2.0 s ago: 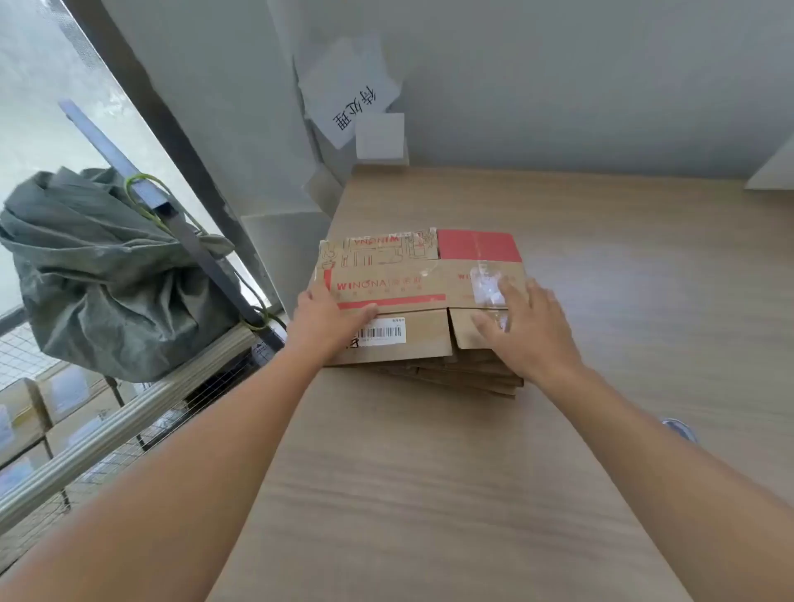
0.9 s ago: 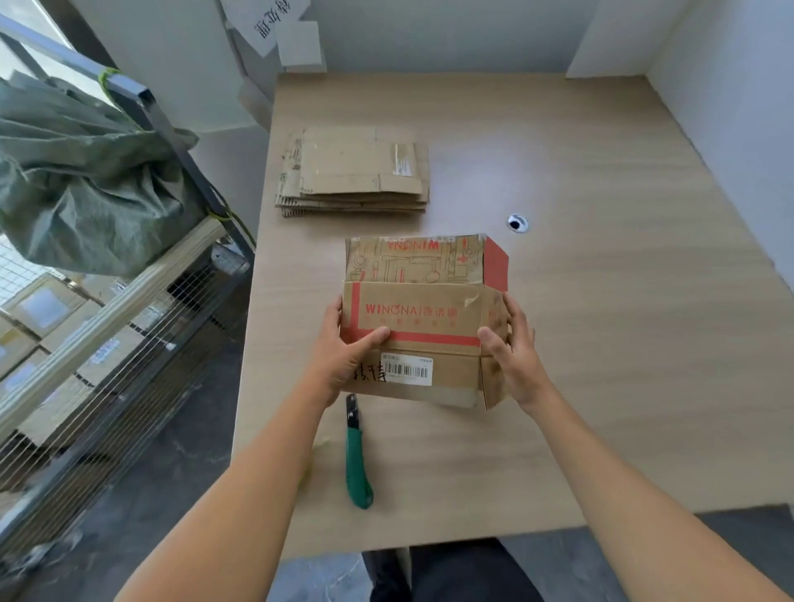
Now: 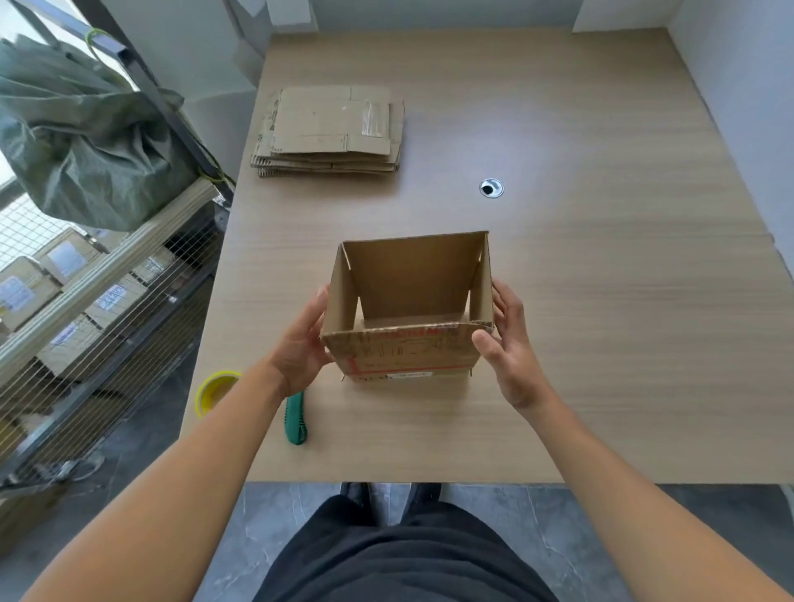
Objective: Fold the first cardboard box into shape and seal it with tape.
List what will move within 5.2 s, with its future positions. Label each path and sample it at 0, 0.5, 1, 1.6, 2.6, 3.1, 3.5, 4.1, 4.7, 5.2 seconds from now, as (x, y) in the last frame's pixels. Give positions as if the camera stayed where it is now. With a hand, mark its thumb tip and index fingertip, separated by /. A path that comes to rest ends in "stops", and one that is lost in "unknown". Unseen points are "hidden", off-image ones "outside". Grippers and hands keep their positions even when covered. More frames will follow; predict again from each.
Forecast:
brown cardboard box with red print: (409, 308) (430, 316) (432, 314) (428, 321) (408, 348) (407, 342) (394, 339) (404, 341) (404, 340) (417, 344)
yellow tape roll: (220, 395) (220, 395) (220, 395) (220, 395) (220, 395) (220, 395) (230, 390) (376, 324) (382, 320) (390, 325)
left hand: (336, 291)/(358, 293) (396, 305)/(381, 271) (398, 346)/(394, 307) (401, 322)/(375, 277) (366, 337)/(363, 339) (331, 346)/(340, 349) (246, 408)/(236, 403) (374, 360)/(373, 347) (391, 346)/(369, 347) (397, 349)/(376, 348)
right hand: (467, 328)/(489, 281) (481, 338)/(470, 298) (470, 326)/(469, 324) (461, 317)/(516, 265) (458, 338)/(458, 328) (409, 352)/(418, 314) (398, 354)/(408, 315) (407, 348)/(410, 325) (448, 339)/(450, 345) (462, 347)/(472, 354)

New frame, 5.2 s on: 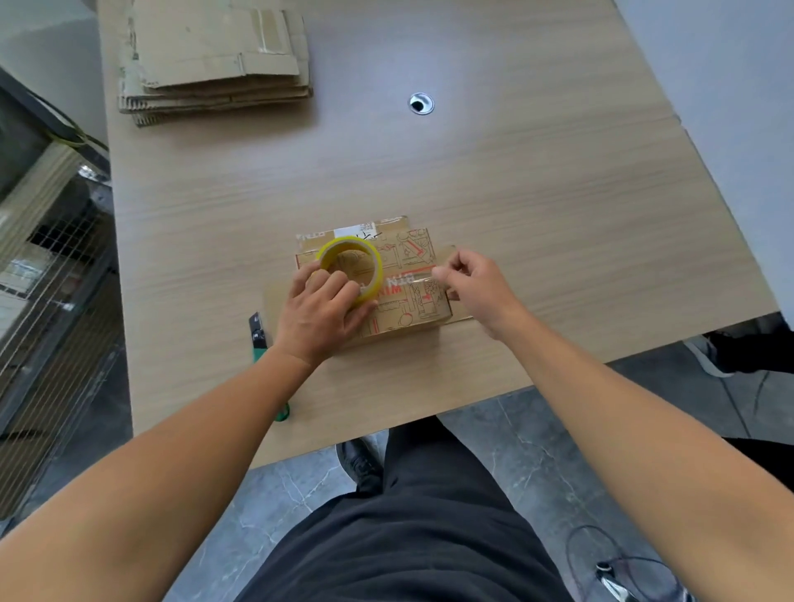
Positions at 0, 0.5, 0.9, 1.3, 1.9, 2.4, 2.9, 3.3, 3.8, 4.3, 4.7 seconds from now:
brown cardboard box with red print: (387, 281) (387, 278) (383, 277) (378, 275) (359, 295) (352, 303) (353, 301) (353, 299) (350, 299) (358, 243) (383, 222)
yellow tape roll: (350, 269) (347, 265) (348, 263) (348, 262) (258, 321) (268, 327) (273, 333) (272, 329) (272, 323) (295, 280) (302, 264)
left hand: (367, 291)/(344, 296) (364, 286)/(344, 293) (363, 286)/(344, 293) (367, 285)/(345, 291) (294, 288)/(266, 308) (298, 311)/(267, 318) (310, 325)/(280, 292) (306, 317)/(287, 279) (307, 320)/(289, 310) (320, 262)/(313, 230) (329, 239)/(324, 211)
right hand: (435, 273)/(448, 277) (455, 267)/(473, 264) (439, 268)/(436, 277) (407, 260)/(418, 229) (386, 262)/(413, 229) (374, 278)/(408, 229) (368, 283)/(408, 226) (383, 267)/(408, 223) (376, 268)/(400, 226) (382, 207)/(392, 171) (249, 382)/(290, 351)

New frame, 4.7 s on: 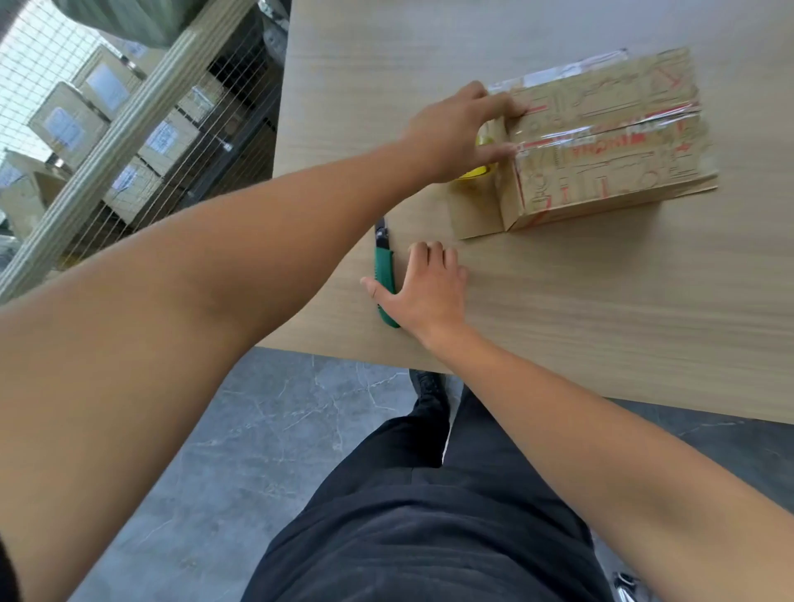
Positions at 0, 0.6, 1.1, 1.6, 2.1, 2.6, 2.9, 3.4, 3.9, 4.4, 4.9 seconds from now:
brown cardboard box with red print: (595, 139) (593, 147) (583, 133) (579, 133) (573, 135) (583, 130) (576, 107) (565, 116) stops
yellow tape roll: (473, 168) (474, 165) (423, 190) (422, 201) (421, 95) (473, 123) (471, 152) (467, 213) (493, 233) (503, 228) (449, 165)
green utility knife: (385, 271) (560, 166) (513, 166) (502, 185) (528, 172) (558, 167) (572, 156) (735, 99) (634, 162) (687, 157) outside
left hand: (513, 145)/(518, 104) (512, 150)/(516, 104) (470, 164)/(459, 163) (460, 166)/(450, 168) (465, 115)/(440, 75) (505, 163)/(480, 117) (515, 176)/(471, 140) (466, 178)/(493, 184) (494, 203)/(525, 214) (538, 204)/(546, 180) (482, 164)/(464, 176)
right hand: (369, 280)/(416, 262) (559, 188)/(544, 217) (518, 180)/(518, 192) (507, 187)/(518, 205) (509, 205)/(529, 177) (526, 196)/(543, 171) (545, 187)/(561, 176) (600, 165)/(608, 172) (532, 204)/(558, 210) (581, 202)/(593, 214) (668, 196)/(677, 202)

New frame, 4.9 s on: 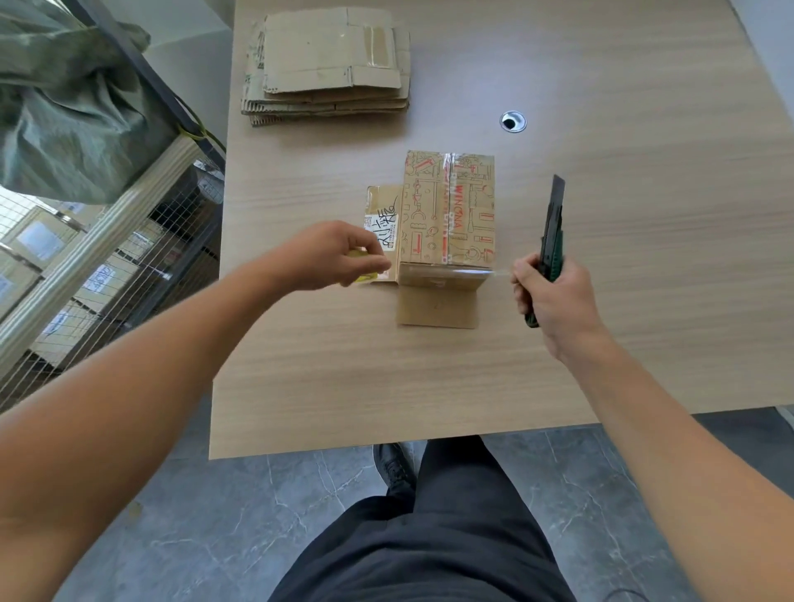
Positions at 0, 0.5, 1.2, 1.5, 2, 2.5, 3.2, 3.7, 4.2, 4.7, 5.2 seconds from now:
brown cardboard box with red print: (442, 226) (442, 226) (447, 206) (445, 200) (460, 201) (464, 208) (461, 205) (461, 203) (464, 200) (466, 193) (463, 189)
yellow tape roll: (363, 268) (369, 254) (386, 250) (387, 247) (424, 259) (398, 280) (405, 261) (406, 243) (425, 243) (438, 253) (446, 249)
green utility knife: (550, 248) (515, 251) (502, 243) (510, 238) (484, 212) (448, 272) (441, 301) (487, 258) (526, 232) (527, 228) (529, 218)
left hand: (387, 264)/(376, 273) (391, 253)/(376, 263) (418, 253)/(386, 251) (420, 248)/(385, 252) (453, 261)/(425, 261) (414, 261)/(421, 258) (419, 254)/(411, 258) (430, 255)/(406, 235) (448, 247)/(432, 234) (468, 258)/(439, 241) (473, 256)/(446, 239)
right hand: (516, 266)/(522, 269) (492, 262)/(497, 268) (475, 254)/(489, 243) (488, 244)/(490, 234) (483, 229)/(483, 237) (447, 271)/(455, 272) (445, 304)/(461, 317) (466, 269)/(476, 249) (495, 238)/(513, 217) (497, 227)/(519, 207) (503, 221)/(518, 197)

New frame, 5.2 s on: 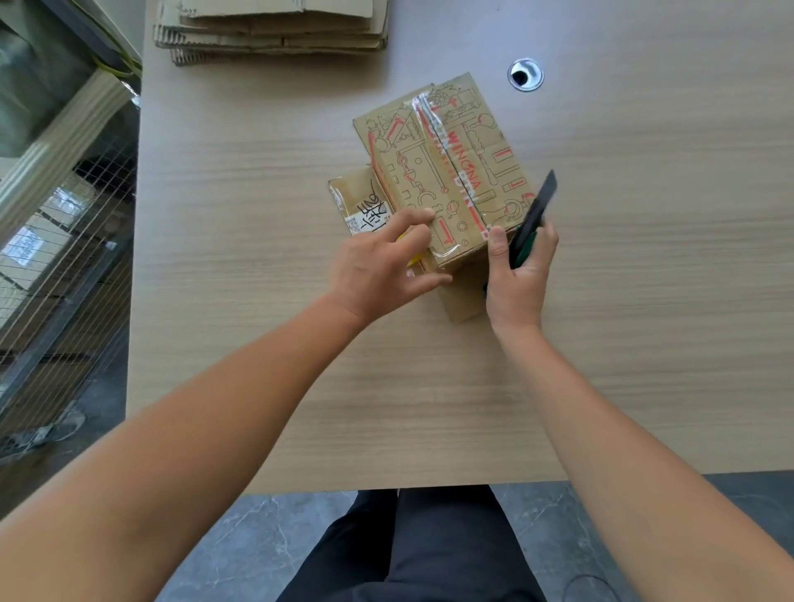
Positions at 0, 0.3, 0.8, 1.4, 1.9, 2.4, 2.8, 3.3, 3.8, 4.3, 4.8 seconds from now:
brown cardboard box with red print: (440, 184) (436, 200) (424, 217) (426, 278) (401, 260) (388, 261) stops
yellow tape roll: (414, 262) (381, 262) (317, 266) (318, 297) (302, 370) (301, 493) (314, 549) (302, 582) (328, 506) (329, 488) (346, 445)
green utility knife: (528, 228) (528, 239) (549, 206) (520, 270) (465, 263) (407, 413) (410, 462) (405, 483) (445, 474) (451, 437) (493, 412)
left hand: (449, 275)/(415, 249) (425, 268)/(395, 258) (371, 249)/(343, 236) (360, 314)/(340, 301) (351, 343)/(344, 341) (323, 452)/(338, 466) (354, 505)/(358, 520) (322, 535)/(333, 549) (351, 492)/(375, 465) (339, 508)/(358, 452) (352, 452)/(363, 412)
right hand: (494, 228)/(516, 200) (494, 240)/(524, 218) (499, 222)/(527, 227) (485, 287)/(505, 243) (437, 287)/(453, 258) (349, 442)/(354, 416) (364, 491)/(370, 481) (354, 512)/(355, 501) (400, 485)/(403, 496) (398, 452)/(414, 453) (428, 424)/(432, 443)

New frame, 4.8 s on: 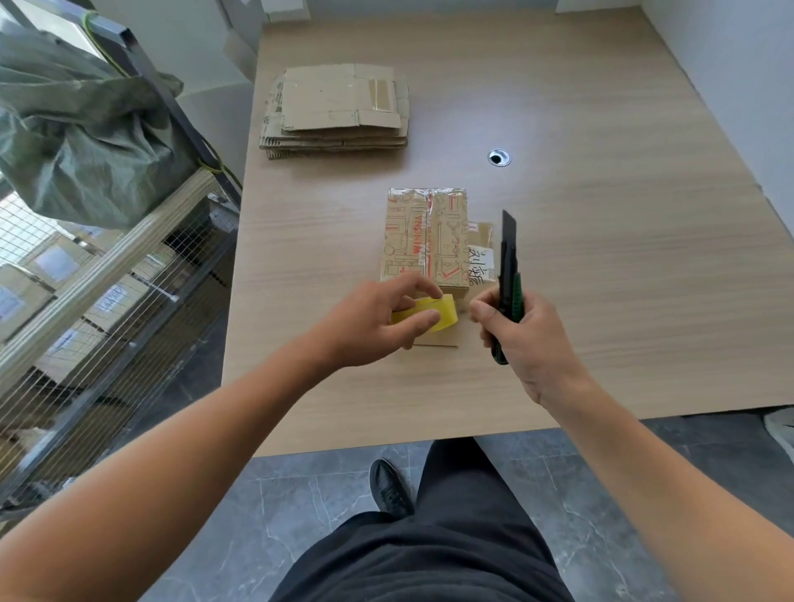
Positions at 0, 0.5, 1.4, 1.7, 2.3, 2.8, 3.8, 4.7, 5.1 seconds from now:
brown cardboard box with red print: (428, 248) (428, 248) (427, 233) (426, 225) (432, 216) (433, 218) (442, 217) stops
yellow tape roll: (428, 314) (352, 303) (368, 272) (370, 270) (376, 261) (379, 260) (375, 275) hidden hidden
green utility knife: (509, 285) (526, 280) (487, 264) (477, 258) (484, 255) (487, 256) (443, 296) (428, 307) (423, 304)
left hand: (433, 312)/(436, 296) (381, 290)/(376, 293) (395, 277)/(375, 278) (400, 273)/(371, 272) (406, 264)/(374, 263) (410, 262)/(378, 267) (393, 282)/(386, 267) (390, 268)/(384, 273) (353, 286)/(347, 287)
right hand: (472, 305)/(477, 311) (494, 288)/(498, 290) (466, 273)/(468, 266) (458, 266)/(469, 261) (468, 254)/(470, 258) (474, 248)/(473, 253) (424, 282)/(434, 306) (410, 288)/(430, 315) (419, 311)/(441, 326)

